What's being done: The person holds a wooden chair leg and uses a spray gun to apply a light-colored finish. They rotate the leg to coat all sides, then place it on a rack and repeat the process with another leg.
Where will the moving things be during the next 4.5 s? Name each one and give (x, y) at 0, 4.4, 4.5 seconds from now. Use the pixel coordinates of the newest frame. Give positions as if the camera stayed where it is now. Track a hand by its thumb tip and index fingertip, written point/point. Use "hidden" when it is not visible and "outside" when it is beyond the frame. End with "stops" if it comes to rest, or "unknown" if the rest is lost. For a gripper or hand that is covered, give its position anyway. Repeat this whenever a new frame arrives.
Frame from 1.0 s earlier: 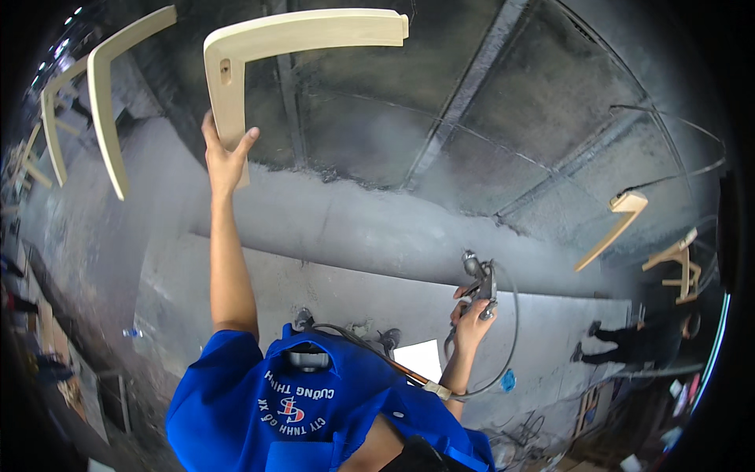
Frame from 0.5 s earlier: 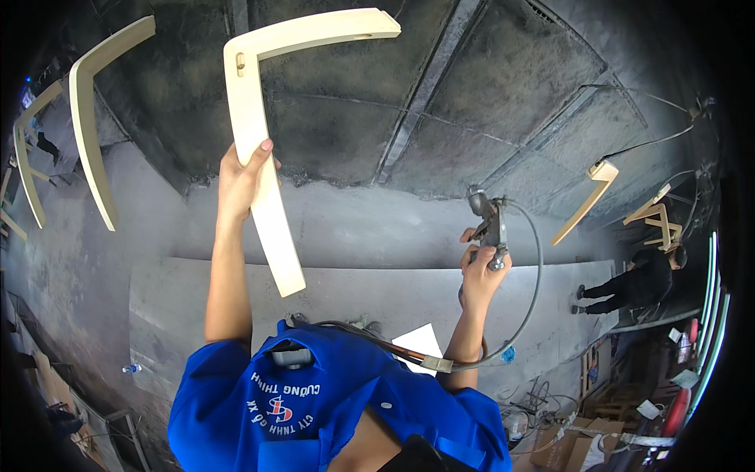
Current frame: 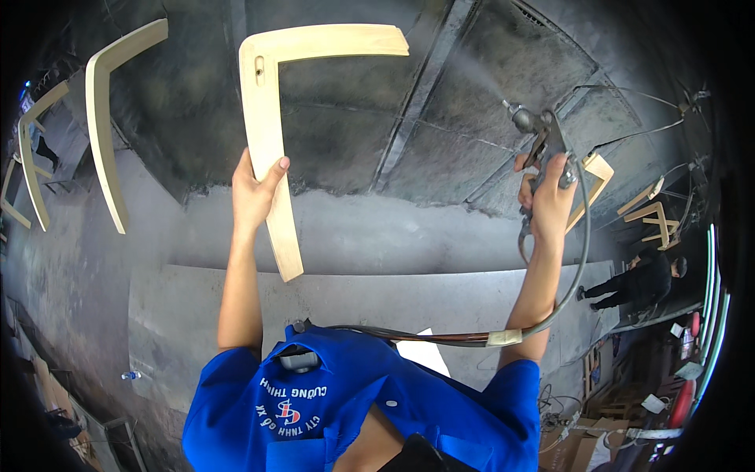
metal spray gun: (546, 142) (422, 193) (415, 193)
L-shaped wooden chair leg: (261, 77) (477, 77) (477, 77)
L-shaped wooden chair leg: (98, 85) (190, 58) (190, 64)
left hand: (287, 155)/(274, 155) (222, 127)/(218, 128) (220, 126)/(219, 129)
right hand: (566, 150)/(529, 154) (423, 211)/(414, 192) (421, 214)/(409, 189)

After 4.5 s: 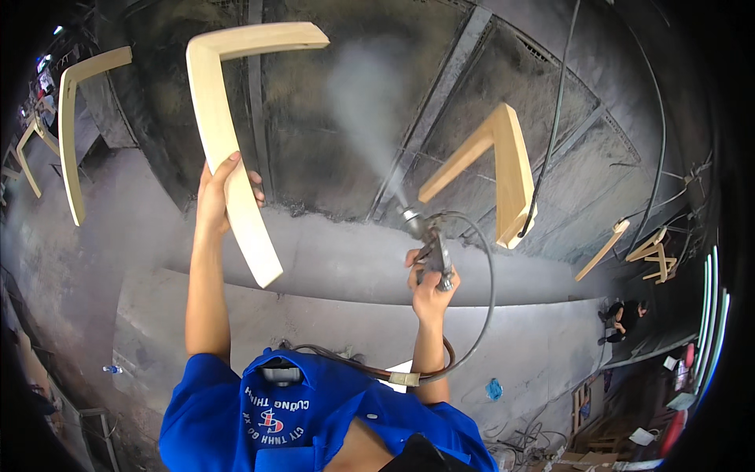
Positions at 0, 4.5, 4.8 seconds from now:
metal spray gun: (432, 245) (406, 272) (352, 278)
L-shaped wooden chair leg: (209, 80) (450, 93) (450, 93)
L-shaped wooden chair leg: (67, 97) (67, 97) (143, 72)
left hand: (237, 155)/(235, 155) outside (146, 145)/(125, 131)
right hand: (438, 269)/(425, 239) (406, 273)/(393, 277) (353, 285)/(344, 283)

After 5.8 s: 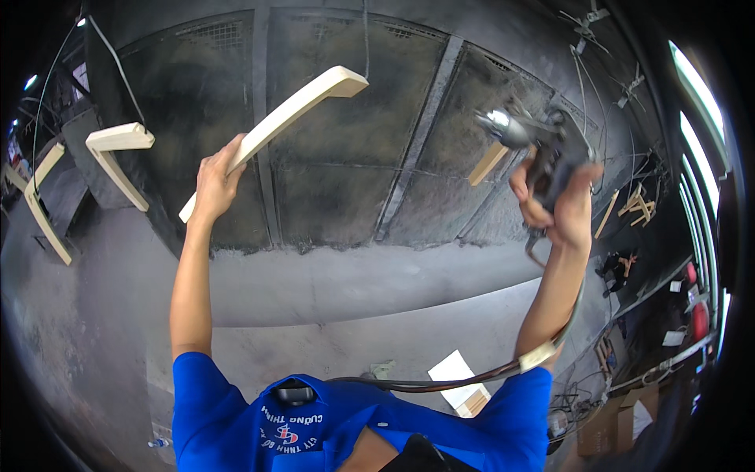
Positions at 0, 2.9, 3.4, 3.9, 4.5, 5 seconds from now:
metal spray gun: (549, 147) (492, 192) (471, 237) (458, 258) (385, 262) (350, 210)
L-shaped wooden chair leg: (301, 101) (387, 80) (401, 84) (418, 89) stops
L-shaped wooden chair leg: (99, 146) (99, 146) (99, 146) (99, 146) (197, 122) (201, 136)
left hand: (241, 167)/(241, 136) outside unknown
right hand: (588, 156)/(518, 178) (495, 196)/(476, 204) (478, 250)/(457, 242) (459, 258)/(447, 261) (387, 279)/(376, 269) (348, 221)/(343, 218)

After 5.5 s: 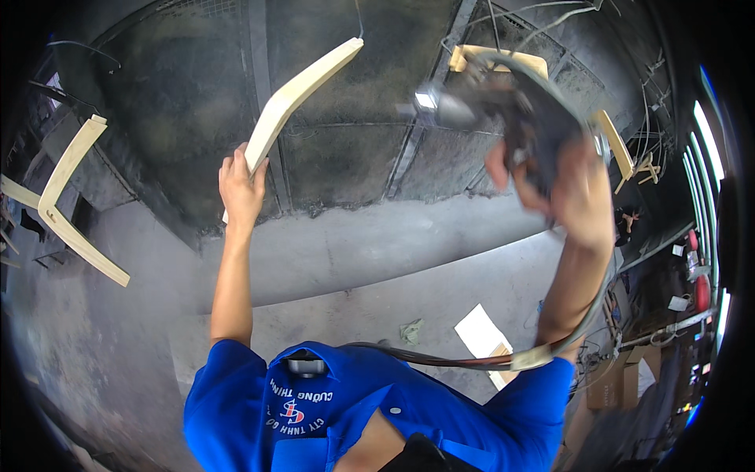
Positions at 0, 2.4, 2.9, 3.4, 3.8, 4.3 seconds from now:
metal spray gun: (525, 124) (471, 273) (506, 211) (451, 255) (368, 267) (279, 201)
L-shaped wooden chair leg: (281, 104) hidden hidden (401, 72) stops
L-shaped wooden chair leg: (48, 209) (48, 209) (48, 209) (48, 209) (104, 167) (123, 172)
right hand: (583, 127)/(499, 103) (476, 278)/(459, 274) (511, 230)/(490, 204) (453, 254)/(442, 259) (371, 279)/(362, 271) (270, 216)/(276, 214)

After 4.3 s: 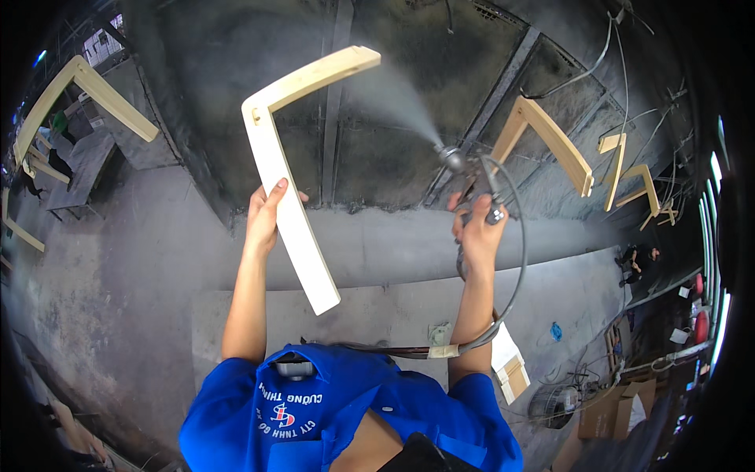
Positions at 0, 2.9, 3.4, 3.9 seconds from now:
metal spray gun: (479, 183) (458, 252) (483, 193) (419, 237)
L-shaped wooden chair leg: (260, 118) hidden (414, 64) (472, 106)
right hand: (484, 191)/(460, 193) (455, 261)/(448, 251) (482, 202)/(468, 187) (419, 236)/(408, 244)

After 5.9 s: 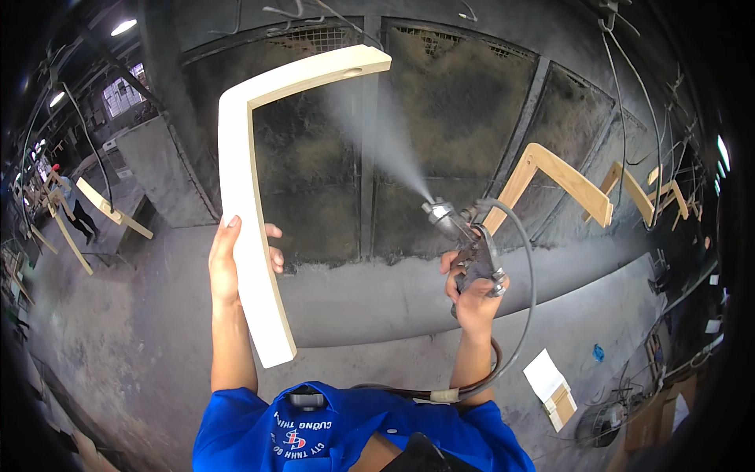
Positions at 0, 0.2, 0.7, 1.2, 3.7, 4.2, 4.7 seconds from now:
metal spray gun: (472, 242) (523, 190) (591, 61) (615, 96) (638, 258) (562, 262) (520, 282)
L-shaped wooden chair leg: (237, 118) (238, 101) (293, 85) (306, 67) (426, 53) (447, 55) (484, 60)
left hand: (238, 222)/(250, 212) (266, 219)/(258, 201) (234, 208)/(222, 179) (245, 185)/(233, 158) outside unknown
right hand: (490, 273)/(470, 234) (544, 207)/(503, 198) (658, 57)/(555, 97) (680, 125)/(587, 126) (671, 312)/(596, 248) (560, 267)/(545, 267) (529, 285)/(511, 292)

